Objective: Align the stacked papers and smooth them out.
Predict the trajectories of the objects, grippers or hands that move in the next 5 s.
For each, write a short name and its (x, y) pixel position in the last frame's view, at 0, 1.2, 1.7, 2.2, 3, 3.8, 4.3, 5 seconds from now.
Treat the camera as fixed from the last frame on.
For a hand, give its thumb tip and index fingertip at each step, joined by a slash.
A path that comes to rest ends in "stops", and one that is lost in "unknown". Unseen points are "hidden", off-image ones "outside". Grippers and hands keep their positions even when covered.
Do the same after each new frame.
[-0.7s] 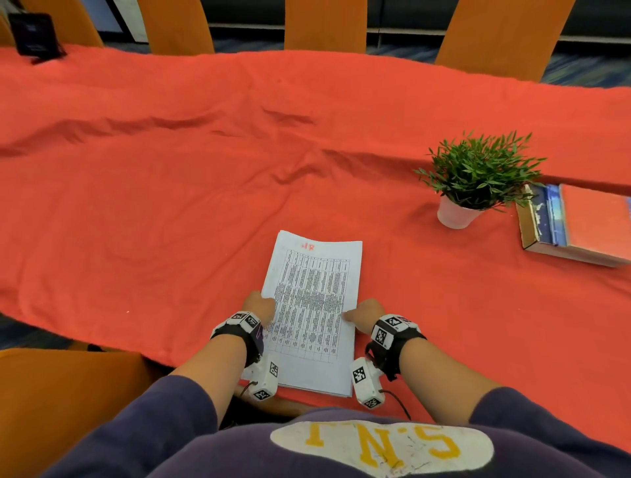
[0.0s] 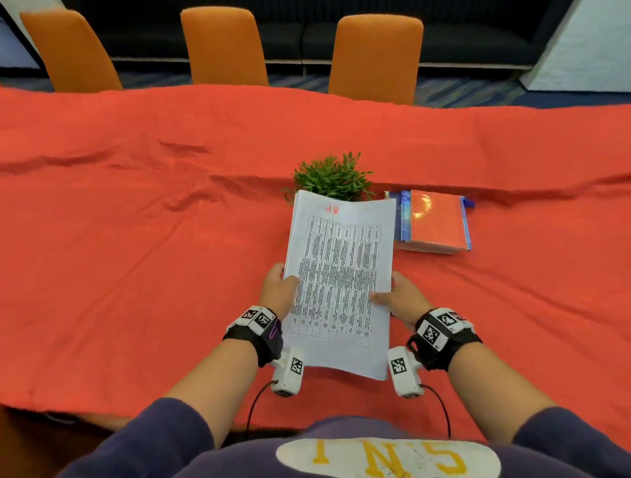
stack of printed white papers: (337, 279) (409, 283) (389, 205) (404, 296) (399, 317) (406, 289) (420, 266) (401, 278)
left hand: (295, 279)/(299, 273) (375, 275)/(377, 261) (365, 235)/(357, 224) (335, 292)/(333, 278) (334, 319)/(330, 302) (374, 274)/(378, 267) (368, 251)/(364, 235) (376, 270)/(363, 253)
right hand: (368, 295)/(371, 281) (430, 306)/(430, 293) (448, 259)/(440, 241) (468, 295)/(465, 276) (453, 331)/(454, 310) (419, 281)/(429, 218) (457, 250)/(456, 233) (420, 279)/(427, 262)

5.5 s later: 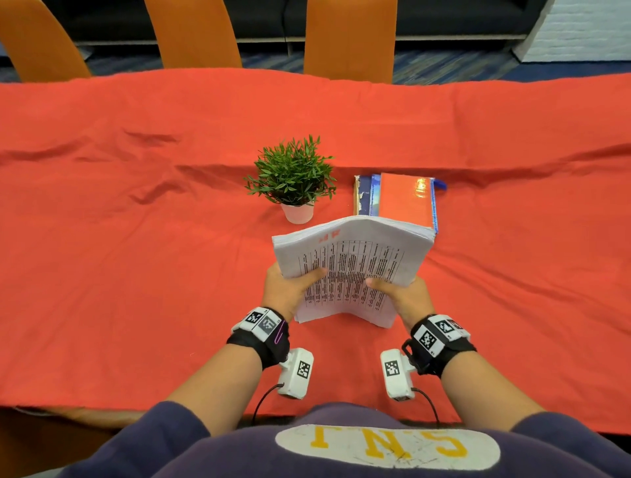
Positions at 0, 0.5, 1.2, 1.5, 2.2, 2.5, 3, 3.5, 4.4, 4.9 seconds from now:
stack of printed white papers: (351, 273) (353, 269) (359, 268) (356, 290) (354, 296) (355, 284) (350, 238) (370, 249) (359, 272) (358, 264)
left hand: (323, 273)/(313, 255) (329, 277)/(324, 263) (306, 277)/(299, 275) (290, 273)/(283, 265) (301, 295)/(295, 281) (299, 275)/(291, 265) (300, 257)/(294, 248) (305, 265)/(304, 252) (305, 279)/(308, 273) (312, 264)/(310, 258)
right hand: (367, 283)/(376, 264) (365, 289)/(373, 276) (411, 250)/(416, 240) (410, 286)/(409, 273) (403, 308)/(401, 286) (402, 291)/(403, 277) (387, 267)/(380, 257) (395, 259)/(394, 245) (391, 290)/(388, 271) (396, 278)/(397, 268)

